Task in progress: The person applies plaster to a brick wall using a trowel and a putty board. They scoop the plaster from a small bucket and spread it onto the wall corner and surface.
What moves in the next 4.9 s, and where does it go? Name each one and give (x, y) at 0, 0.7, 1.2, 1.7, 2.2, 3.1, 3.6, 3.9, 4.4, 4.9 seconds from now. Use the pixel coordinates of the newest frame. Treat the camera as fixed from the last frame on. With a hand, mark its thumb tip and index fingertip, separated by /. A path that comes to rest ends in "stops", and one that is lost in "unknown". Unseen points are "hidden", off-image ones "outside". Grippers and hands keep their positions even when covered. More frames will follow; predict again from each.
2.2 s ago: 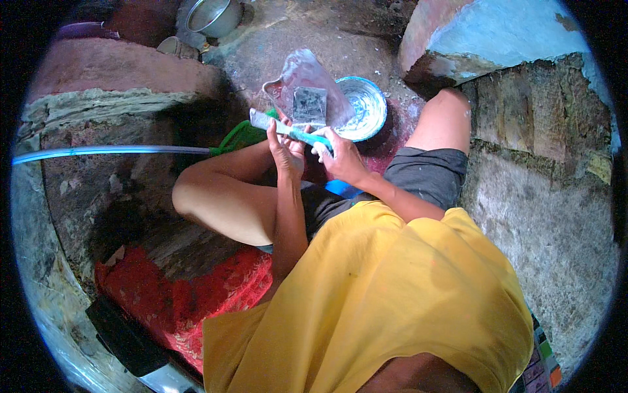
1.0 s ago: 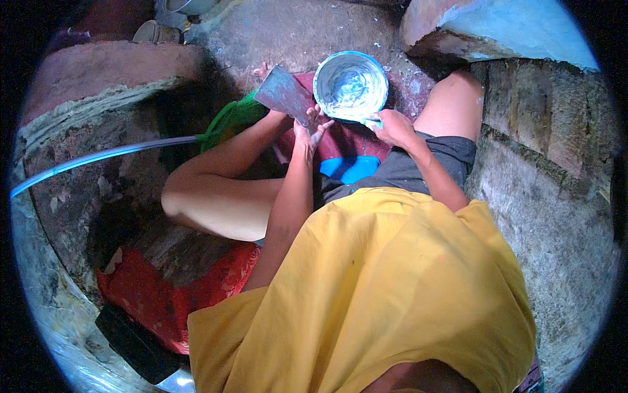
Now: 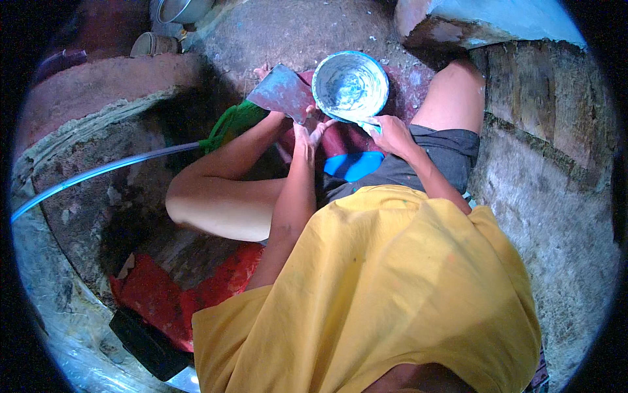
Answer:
pink-white plastic putty board: (283, 93) (272, 96) (273, 90) (276, 89) (279, 89) (280, 80) (282, 75) (294, 66) (294, 68) (267, 66)
blue-handled putty knife: (359, 122) (337, 107) (331, 108) (328, 100) (348, 105) (351, 77) (357, 78) (361, 66) (378, 65) (381, 64)
small blue plaster bucket: (350, 86) (337, 82) (336, 80) (332, 76) (334, 79) (335, 81) (337, 86) (341, 92) (346, 83) (339, 79)
left hand: (299, 105)/(307, 110) (294, 107)/(301, 109) (294, 102)/(301, 108) (295, 103)/(304, 107) (293, 102)/(304, 107) (292, 98)/(300, 98) (289, 94)/(300, 92) (285, 93)/(299, 91) (294, 93)/(306, 89) (277, 82)/(295, 74)
right hand: (370, 129)/(367, 121) (343, 115)/(344, 110) (338, 114)/(339, 108) (326, 105)/(329, 100) (358, 105)/(356, 99) (369, 82)/(361, 75) (372, 73)/(365, 66) (375, 63)/(377, 64) (394, 64)/(393, 64) (400, 68)/(398, 65)

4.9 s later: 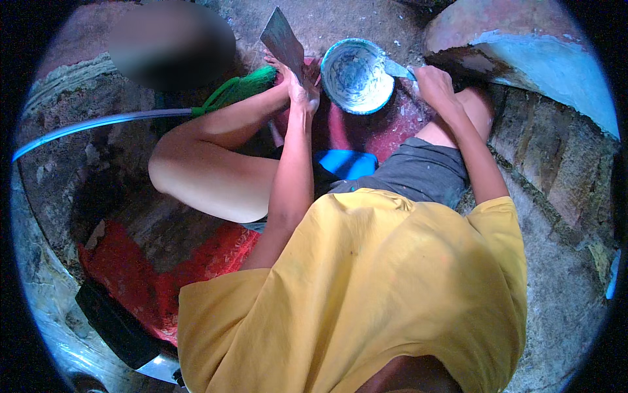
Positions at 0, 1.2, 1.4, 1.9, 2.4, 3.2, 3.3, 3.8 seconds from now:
pink-white plastic putty board: (284, 43) (318, 22) (304, 22) (326, 19) (335, 19) (326, 17) (321, 18) (339, 15)
blue-handled putty knife: (402, 72) (384, 77) (365, 98) (385, 88) (381, 83) (379, 79) (379, 80) (386, 64)
rectangular metal scraper blade: hidden (308, 32) (294, 29) (306, 23) (314, 21) (305, 20) (302, 22) (319, 16)
small blue plaster bucket: (357, 76) (359, 75) (343, 77) stops
left hand: (290, 63)/(311, 58) (308, 50)/(319, 48) (291, 50)/(297, 45) (295, 41)/(291, 41) (305, 34)/(315, 39) (292, 33)/(294, 35) (293, 35)/(293, 36) (311, 24)/(314, 20)
right hand: (420, 81)/(418, 77) (384, 96)/(386, 94) (368, 98)/(372, 95) (394, 101)/(402, 96) (392, 92)/(396, 79) (384, 91)/(391, 74) (385, 87)/(390, 73) (398, 72)/(407, 63)

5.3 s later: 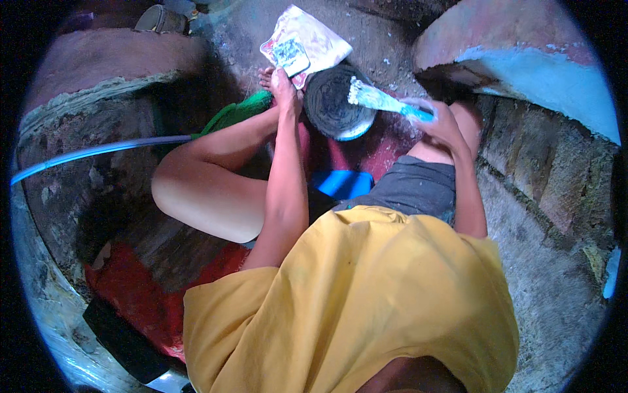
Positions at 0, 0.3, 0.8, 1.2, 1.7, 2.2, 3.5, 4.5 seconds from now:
pink-white plastic putty board: (305, 45) (303, 47) (308, 92) (290, 101) (254, 91) (283, 106) (352, 107) (355, 109)
blue-handled putty knife: (391, 103) (415, 101) (408, 102) (389, 100) (405, 114) (379, 126) (390, 115) (390, 115)
rectangular metal scraper blade: (289, 57) (287, 55) (281, 97) (256, 106) (215, 107) (242, 112) (348, 133) (369, 134)
left hand: (277, 69)/(275, 68) (279, 67)/(282, 60) (254, 109)/(263, 83) (229, 124)/(243, 86) (192, 129)/(200, 85) (212, 129)/(223, 88) (338, 152)/(344, 150) (357, 145)/(370, 138)
right hand: (413, 121)/(405, 102) (436, 132)/(435, 112) (434, 121)/(429, 101) (428, 127)/(428, 109) (438, 140)/(437, 122) (415, 136)/(399, 129) (382, 183)/(405, 171) (384, 173)/(410, 155)

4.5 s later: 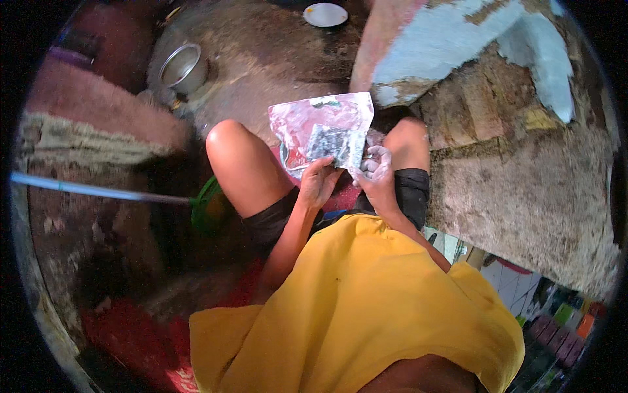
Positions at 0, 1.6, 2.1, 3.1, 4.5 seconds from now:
pink-white plastic putty board: (320, 132) (318, 144) (303, 131) (293, 132) (316, 153)
rectangular metal scraper blade: (334, 146) (355, 116) (363, 116) (370, 129) (354, 144)
left hand: (328, 157)/(336, 151) (317, 168)/(321, 162) (281, 150)/(276, 134) (258, 148)/(258, 122) (286, 145)/(278, 128)
right hand: (353, 170)/(367, 151) (373, 118)/(375, 105) (376, 129)/(378, 107) (387, 137)/(390, 126) (377, 148)/(366, 132)

